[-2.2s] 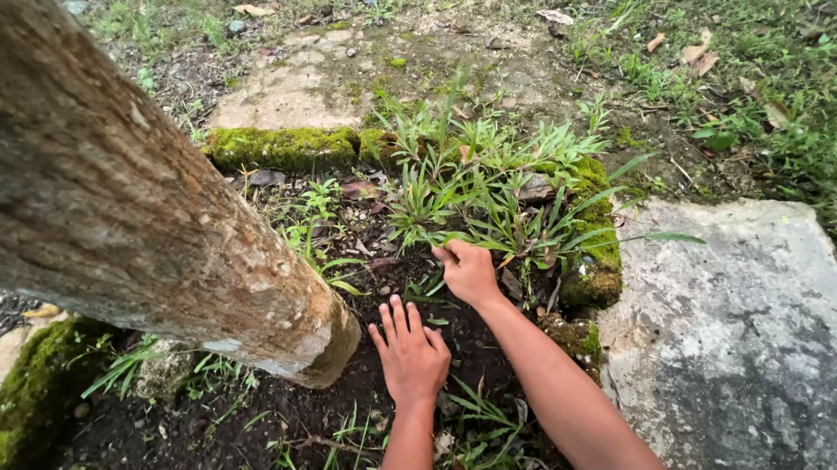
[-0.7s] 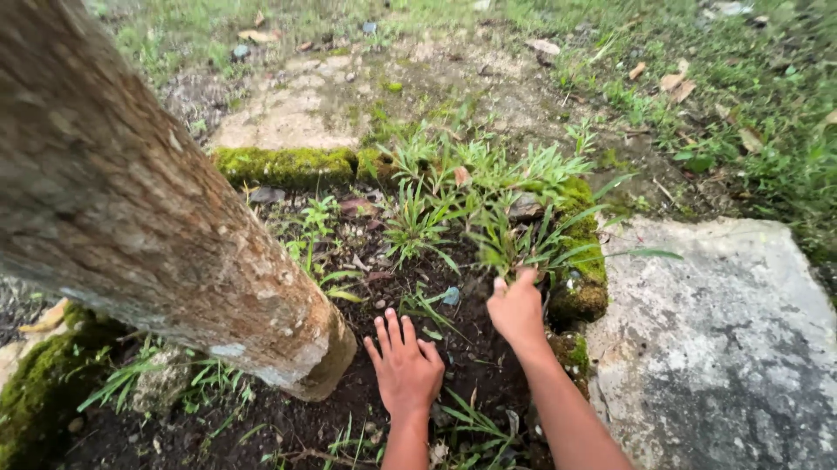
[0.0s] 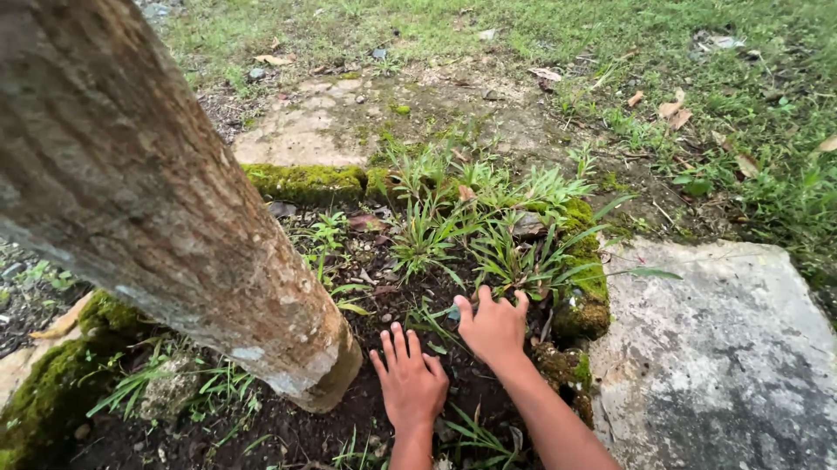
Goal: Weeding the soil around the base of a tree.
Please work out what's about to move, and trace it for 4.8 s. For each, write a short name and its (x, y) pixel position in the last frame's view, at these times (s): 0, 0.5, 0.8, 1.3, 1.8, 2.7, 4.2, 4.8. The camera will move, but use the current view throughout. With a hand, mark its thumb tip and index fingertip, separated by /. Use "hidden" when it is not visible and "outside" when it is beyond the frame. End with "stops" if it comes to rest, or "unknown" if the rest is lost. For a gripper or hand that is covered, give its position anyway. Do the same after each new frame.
pulled green weed tuft: (473, 295) (446, 315) stops
right hand: (459, 297)/(478, 302) (461, 292)/(449, 294) (469, 302)/(467, 292) (450, 291)/(458, 278) (457, 277)/(466, 258) (445, 295)/(439, 292) (435, 278)/(447, 261) (427, 304)/(438, 307)

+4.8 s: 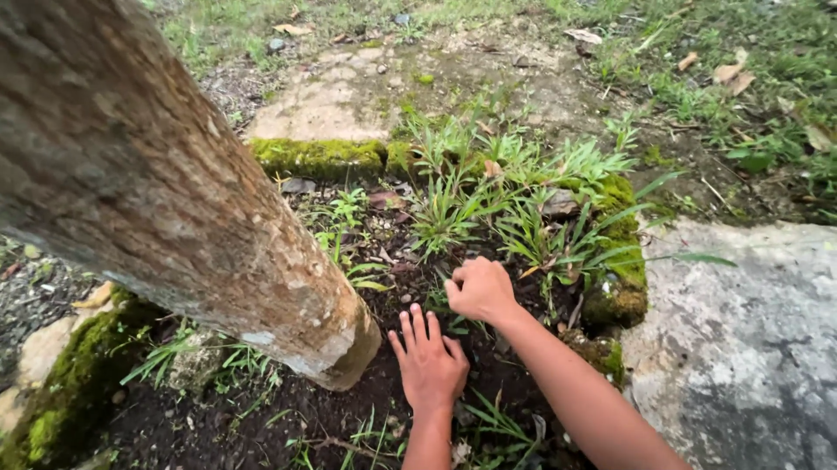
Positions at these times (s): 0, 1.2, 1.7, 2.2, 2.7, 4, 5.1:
pulled green weed tuft: (451, 313) (451, 313) (451, 313) (451, 313) (451, 313) (451, 313) (499, 321)
left hand: (446, 338)/(427, 313) (444, 336)/(424, 311) (445, 336)/(425, 311) (445, 336)/(426, 312) (447, 336)/(426, 311) (447, 338)/(427, 313) (473, 308)/(463, 280)
right hand: (450, 285)/(461, 288) (449, 253)/(450, 240) (444, 271)/(460, 277) (441, 242)/(446, 226) (455, 268)/(464, 249) (454, 253)/(453, 250) (550, 351)/(555, 342)

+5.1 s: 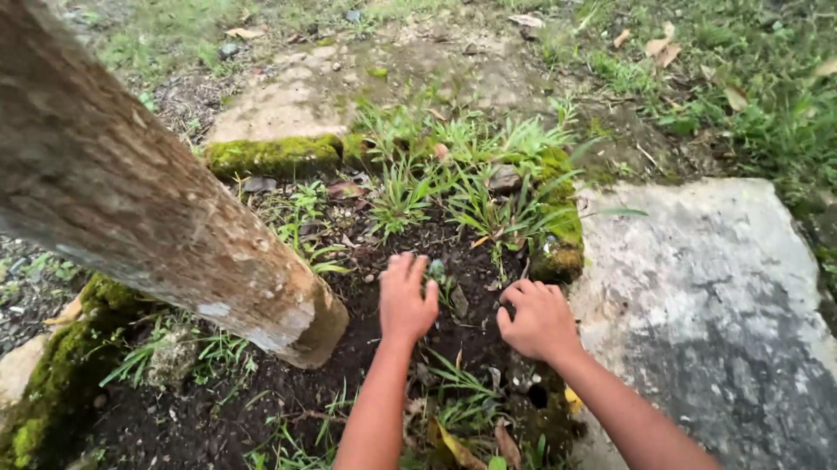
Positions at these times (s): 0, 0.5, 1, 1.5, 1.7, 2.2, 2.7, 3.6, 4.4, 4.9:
pulled green weed tuft: (438, 285) (467, 426) (450, 395) (450, 395) (450, 395) (450, 395) hidden hidden hidden hidden
long green grass blade: (615, 211) (615, 211) (615, 211) (615, 211) (615, 211) (615, 211) (615, 211) (553, 206) (474, 265) (475, 333)
left hand: (432, 283)/(421, 258) (437, 434)/(448, 423) (444, 335)/(450, 310) (397, 317)/(389, 295) (406, 323)/(383, 296) (461, 306)/(448, 282) (449, 354)/(444, 337) (438, 331)/(421, 304) stops
right hand: (502, 314)/(507, 306) (501, 314)/(508, 305) (503, 314)/(508, 302) (506, 315)/(512, 306) (504, 315)/(511, 306) (507, 313)/(511, 306) (506, 312)/(511, 306) (549, 231)/(544, 230) (500, 287)/(499, 292) (507, 262)/(531, 244)

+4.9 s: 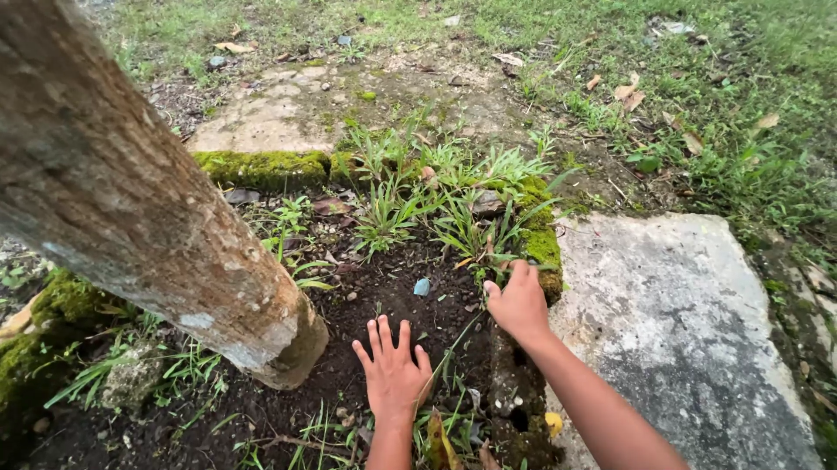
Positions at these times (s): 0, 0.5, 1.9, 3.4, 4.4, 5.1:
right hand: (489, 280)/(513, 264) (502, 279)/(507, 269) (493, 283)/(502, 280) (487, 289)/(489, 293) (492, 281)/(494, 281) (486, 271)/(482, 267)

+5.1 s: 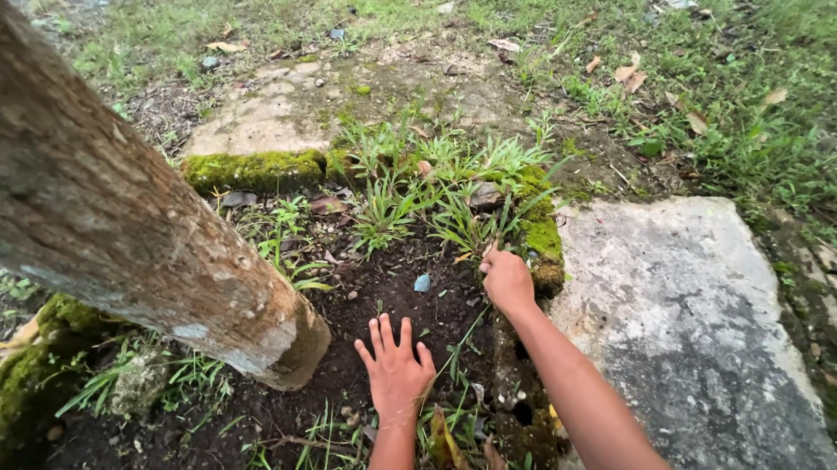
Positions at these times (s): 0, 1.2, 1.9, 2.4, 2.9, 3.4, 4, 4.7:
small brown dried leaf strip: (492, 248) hidden (468, 290) stops
right hand: (486, 266)/(482, 262) (481, 266)/(489, 268) (500, 254)/(498, 257) (491, 292)/(497, 294) (474, 282)/(494, 288) (464, 282)/(494, 279) (477, 297)/(488, 304) (479, 269)/(478, 268)

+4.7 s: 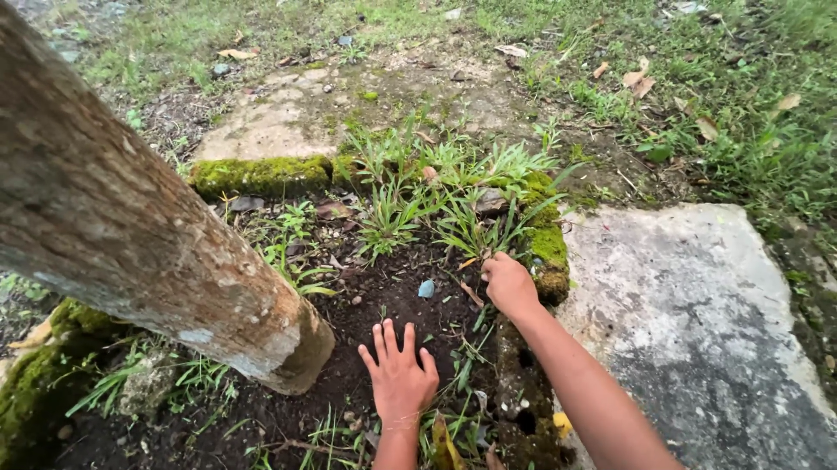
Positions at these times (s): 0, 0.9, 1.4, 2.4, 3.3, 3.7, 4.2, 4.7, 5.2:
left hand: (422, 351)/(405, 324) (423, 352)/(406, 324) (423, 348)/(408, 321) (421, 359)/(410, 319) (421, 357)/(410, 320) (422, 356)/(410, 320) (420, 356)/(406, 320) (425, 416)/(432, 401) (375, 399)/(366, 361)
right hand: (485, 275)/(484, 275) (507, 264)/(515, 260) (489, 278)/(490, 279) (468, 330)/(439, 300) (444, 331)/(432, 301) (430, 355)/(405, 336) (469, 328)/(463, 298) (473, 336)/(478, 328) (486, 352)/(478, 353)

